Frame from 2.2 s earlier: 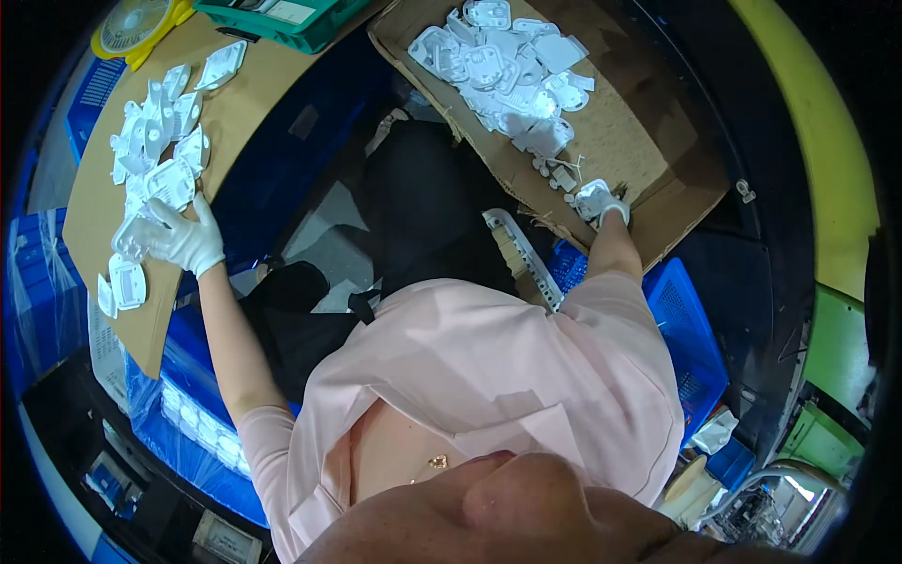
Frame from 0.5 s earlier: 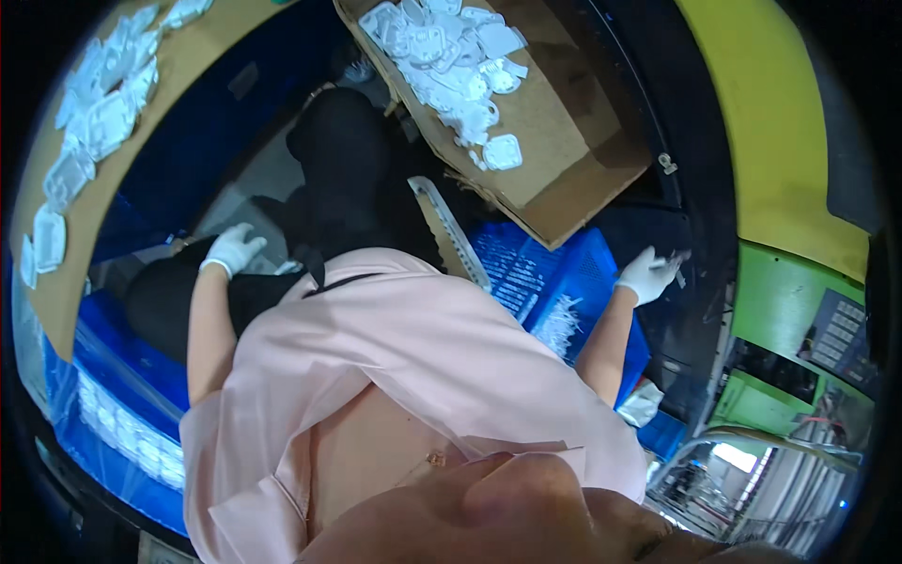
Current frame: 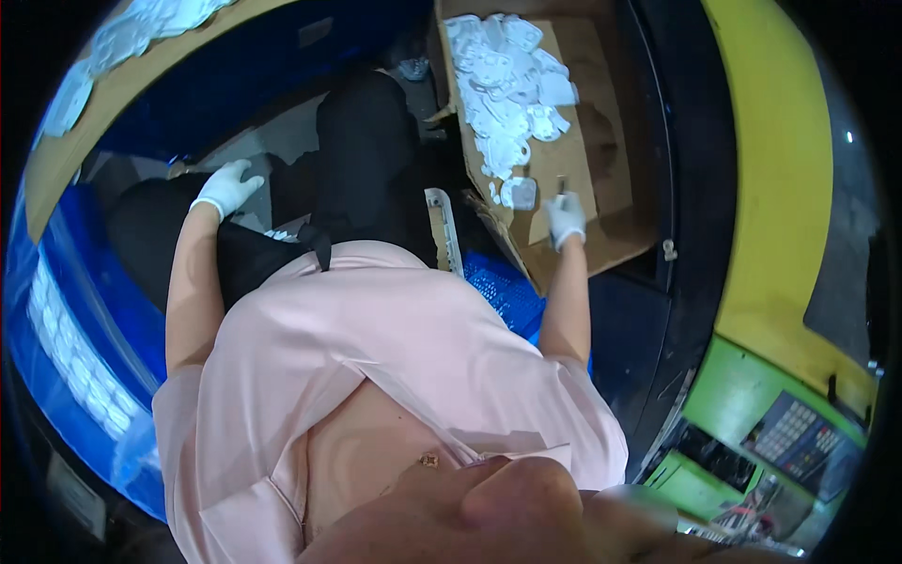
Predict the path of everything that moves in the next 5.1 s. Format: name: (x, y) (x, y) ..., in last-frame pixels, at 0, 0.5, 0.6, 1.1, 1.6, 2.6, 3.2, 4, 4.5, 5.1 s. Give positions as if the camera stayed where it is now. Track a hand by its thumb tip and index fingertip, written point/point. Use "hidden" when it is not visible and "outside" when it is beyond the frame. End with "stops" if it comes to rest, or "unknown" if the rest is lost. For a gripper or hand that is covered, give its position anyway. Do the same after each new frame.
side cutters with pale handles: (561, 189) (499, 177) (498, 175) (509, 186) (335, 183) (275, 224) (274, 246) (272, 244) (341, 160) (503, 139)
white molded plastic part: (520, 193) (520, 193) (520, 193) (526, 185) (266, 189) (173, 227) (189, 228) (199, 226) (220, 142) hidden
left hand: (258, 180)/(247, 163) (247, 193)/(235, 182) (251, 190)/(239, 178) (251, 189)/(239, 177) (261, 173)/(299, 143) (158, 239)/(173, 155) (218, 256)/(201, 161) (232, 239)/(222, 172) (196, 109)/(238, 105) (239, 98)/(256, 112)
right hand: (542, 204)/(554, 200) (488, 186)/(499, 187) (488, 187)/(504, 187) (515, 178)/(524, 180) (331, 194)/(323, 174) (321, 237)/(270, 194) (319, 246)/(270, 221) (309, 228)/(273, 223) (351, 189)/(342, 152) (491, 140)/(496, 137)

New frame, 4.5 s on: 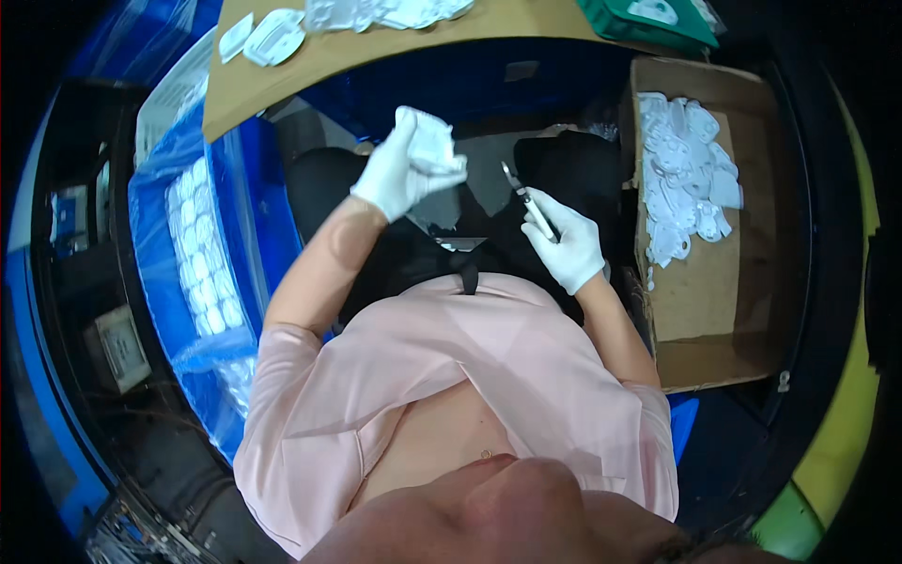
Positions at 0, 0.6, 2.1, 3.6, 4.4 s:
side cutters with pale handles: (526, 199) (668, 227) (497, 225) (494, 258) (541, 232)
white molded plastic part: hidden hidden (388, 189) (450, 198) (438, 171)
left hand: (407, 105)/(444, 116) (442, 111)/(455, 130) (399, 221)/(399, 123) (451, 237)/(467, 156) (438, 147)/(454, 142)
right hand: (528, 227)/(529, 191) (658, 225)/(663, 222) (498, 272)/(479, 208) (524, 272)/(495, 237) (544, 257)/(542, 218)

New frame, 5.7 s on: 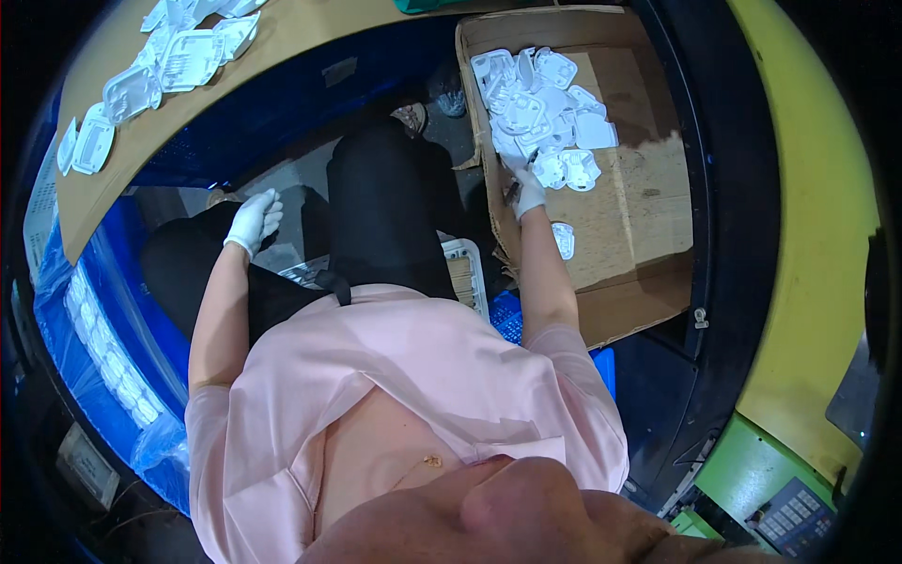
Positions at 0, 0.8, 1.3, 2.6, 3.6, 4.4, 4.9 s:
side cutters with pale handles: hidden (350, 253) (339, 294) (358, 264) (541, 198) (632, 406) (637, 262)
white molded plastic part: hidden (286, 259) (239, 285) (287, 234) hidden hidden hidden
left hand: (270, 189)/(277, 196) (240, 269)/(328, 175) (249, 324)/(253, 194) (307, 230)/(296, 169) (252, 182)/(257, 187) (300, 212)/(293, 197) (283, 218)/(274, 204)
right hand: (516, 168)/(515, 161) (359, 309)/(336, 228) (372, 313)/(331, 267) (381, 282)/(370, 263) (528, 223)/(536, 221) (624, 411)/(641, 407) (612, 275)/(633, 269)

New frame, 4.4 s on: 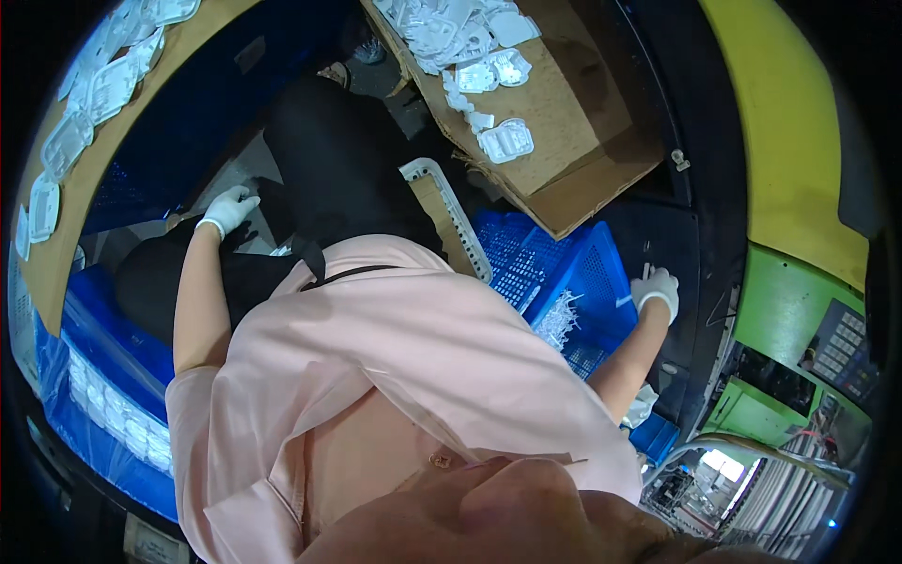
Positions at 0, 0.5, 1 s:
side cutters with pale handles: (647, 274) (599, 129) (592, 151)
left hand: (255, 198)/(245, 189) (240, 209)/(229, 202) (245, 202)/(234, 195)
right hand: (640, 280)/(656, 272) (579, 147)/(597, 138) (568, 162)/(588, 155)

